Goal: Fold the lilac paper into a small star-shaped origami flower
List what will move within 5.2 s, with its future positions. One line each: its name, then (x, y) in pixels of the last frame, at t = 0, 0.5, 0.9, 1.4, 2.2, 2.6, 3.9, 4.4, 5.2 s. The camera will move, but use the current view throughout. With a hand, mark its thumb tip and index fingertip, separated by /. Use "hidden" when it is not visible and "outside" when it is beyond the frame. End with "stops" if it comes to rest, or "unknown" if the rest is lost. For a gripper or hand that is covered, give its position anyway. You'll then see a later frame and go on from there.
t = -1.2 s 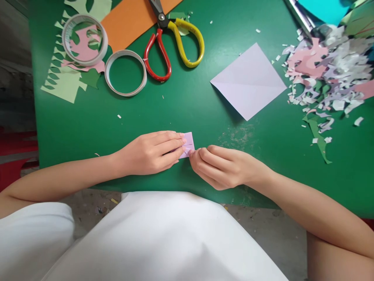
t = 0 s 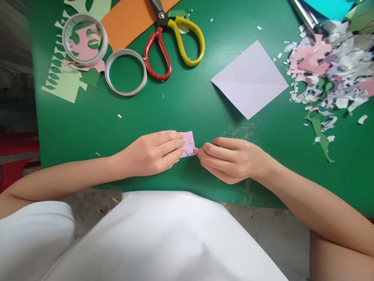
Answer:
small folded lilac origami paper: (186, 144) (185, 145) (188, 154) (189, 154) (188, 154) (189, 154) (189, 154) (188, 151) (187, 147)
left hand: (178, 154)/(185, 150) (178, 154)/(182, 152) (182, 159)/(184, 158) (178, 160)/(185, 156) (178, 160)/(186, 154) (179, 158)/(188, 154) (177, 161)/(188, 155) (174, 155)/(188, 151) (178, 157)/(189, 150)
right hand: (201, 158)/(204, 158) (201, 153)/(207, 159) (199, 154)/(197, 154) (201, 157)/(198, 157) (197, 145)/(197, 150) (196, 144)/(197, 150) (199, 144)/(199, 138) (199, 150)/(200, 145) (199, 145)/(200, 145)

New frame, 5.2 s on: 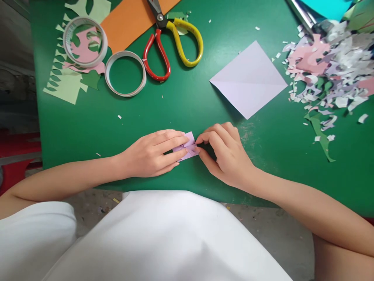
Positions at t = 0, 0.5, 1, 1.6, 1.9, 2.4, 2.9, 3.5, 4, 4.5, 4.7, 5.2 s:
small folded lilac origami paper: (186, 147) (186, 146) (186, 146) (187, 146) (187, 146) (187, 146) (187, 146) (187, 154) stops
left hand: (178, 157)/(188, 150) (177, 158)/(187, 151) (178, 164)/(187, 151) (180, 169)/(188, 149) (180, 172)/(189, 149) (179, 168)/(188, 149) (177, 165)/(188, 149) (177, 171)/(188, 158) (176, 169)/(186, 158) (177, 164)/(189, 154) stops
right hand: (199, 145)/(199, 145) (197, 146)/(200, 151) (197, 163)/(196, 159) (198, 162)/(195, 157) (198, 157)/(197, 156) (196, 159)/(203, 161) (197, 157)/(206, 160) (198, 151)/(197, 152) (199, 159)/(194, 150) (199, 158)/(196, 154) (200, 156)/(200, 155) (198, 148)/(198, 150)

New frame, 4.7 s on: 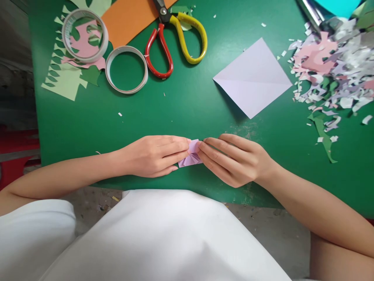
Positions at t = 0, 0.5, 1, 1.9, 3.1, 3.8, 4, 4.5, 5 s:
right hand: (202, 155)/(201, 155) (200, 147)/(199, 149) (196, 142)/(198, 144) (197, 142)/(200, 142) (195, 145)/(199, 139) (195, 151)/(202, 147) (195, 150)/(197, 145) (197, 147)/(200, 148) (198, 145)/(200, 149)

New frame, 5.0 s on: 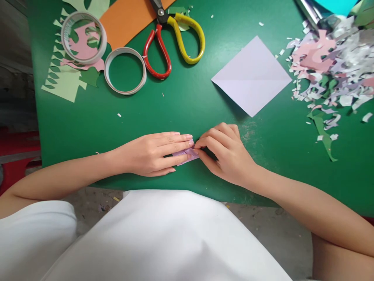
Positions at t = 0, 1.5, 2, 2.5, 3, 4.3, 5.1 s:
right hand: (197, 145)/(199, 149) (200, 166)/(198, 161) (200, 163)/(198, 158) (200, 157)/(206, 160) (203, 155)/(213, 164) (199, 156)/(200, 159) (195, 151)/(203, 144)

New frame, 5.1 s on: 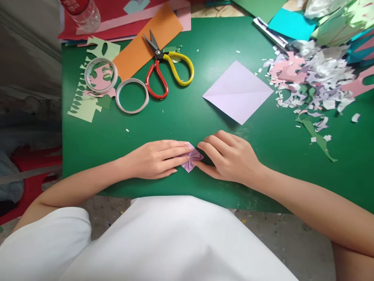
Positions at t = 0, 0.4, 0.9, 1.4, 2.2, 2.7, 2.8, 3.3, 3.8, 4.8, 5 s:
left hand: (177, 168)/(190, 159) (178, 167)/(192, 153) (178, 160)/(188, 140) (180, 152)/(185, 140) (183, 151)/(181, 156) (183, 151)/(181, 156) (182, 151)/(180, 156) (182, 151)/(178, 157) (178, 150)/(173, 157) (176, 150)/(173, 155) (182, 153)/(174, 156)
right hand: (194, 158)/(201, 152) (201, 149)/(202, 147) (200, 149)/(203, 151) (195, 150)/(195, 145) (191, 152)/(192, 156) (193, 152)/(191, 157) (193, 153)/(191, 157) (193, 153)/(190, 157) (193, 153)/(193, 158) (199, 149)/(192, 151) (199, 150)/(190, 151)

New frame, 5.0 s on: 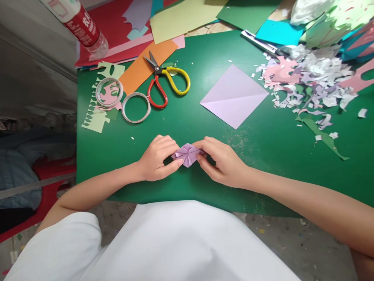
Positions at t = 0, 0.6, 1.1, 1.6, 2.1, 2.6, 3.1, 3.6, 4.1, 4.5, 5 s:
small folded lilac origami paper: (188, 155) (187, 158) (187, 156) (189, 164) (187, 161) (186, 157) (188, 152) (190, 155) (191, 157) (191, 156) (194, 159)
left hand: (183, 157)/(176, 160) (181, 154)/(180, 160) (178, 150)/(178, 157) (184, 156)/(180, 163) (188, 160)/(182, 157) (183, 154)/(184, 151) (178, 152)/(181, 139) (182, 156)/(187, 148) (184, 156)/(188, 150) (184, 157)/(188, 149) (185, 157)/(189, 155)
right hand: (199, 154)/(191, 154) (193, 155)/(192, 159) (198, 153)/(192, 155) (191, 158)/(195, 162) (193, 155)/(194, 160) (194, 153)/(195, 160) (200, 148)/(194, 151) (196, 151)/(192, 149) (196, 151)/(194, 150) (196, 151)/(194, 150) (201, 153)/(195, 157)

